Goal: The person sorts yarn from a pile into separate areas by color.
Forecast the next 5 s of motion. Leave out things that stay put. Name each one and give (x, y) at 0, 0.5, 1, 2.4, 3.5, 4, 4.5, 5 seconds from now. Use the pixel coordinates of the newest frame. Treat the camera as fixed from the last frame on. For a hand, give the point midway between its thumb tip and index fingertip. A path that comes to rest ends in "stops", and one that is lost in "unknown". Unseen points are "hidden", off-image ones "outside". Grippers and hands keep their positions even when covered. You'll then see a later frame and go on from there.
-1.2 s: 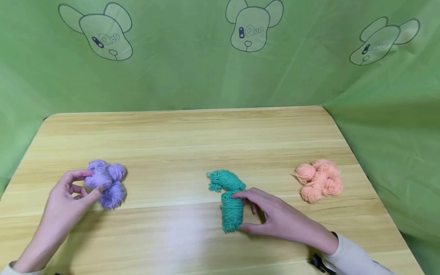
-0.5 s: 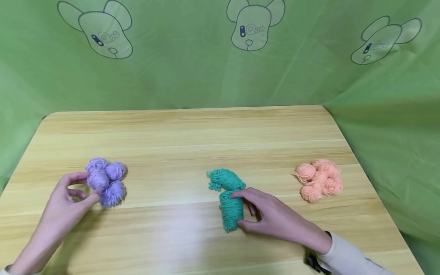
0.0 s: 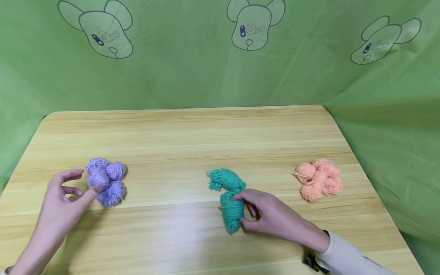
neatly wound teal yarn skein: (232, 212) (231, 212) (232, 208) (235, 161) (232, 141) stops
teal yarn skein with loose end: (226, 180) (226, 180) (226, 180) (226, 180) (228, 181) (228, 184) (227, 190) (217, 183)
left hand: (105, 178) (106, 172) (130, 170) (198, 170) (233, 173) (236, 178) (231, 187) (221, 183)
right hand: (247, 209) (248, 209) (248, 205) (252, 160) (248, 140) (247, 138) (246, 140) (251, 145)

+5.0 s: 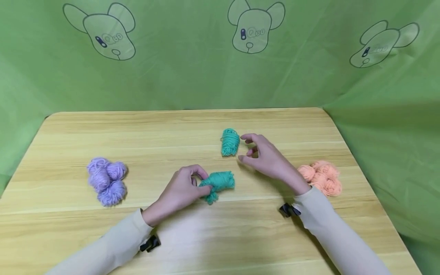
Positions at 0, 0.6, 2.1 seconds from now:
teal yarn skein with loose end: (217, 183) (209, 164) (205, 142)
left hand: (221, 184) (214, 169) (212, 145)
right hand: (251, 147) (251, 161) (266, 196)

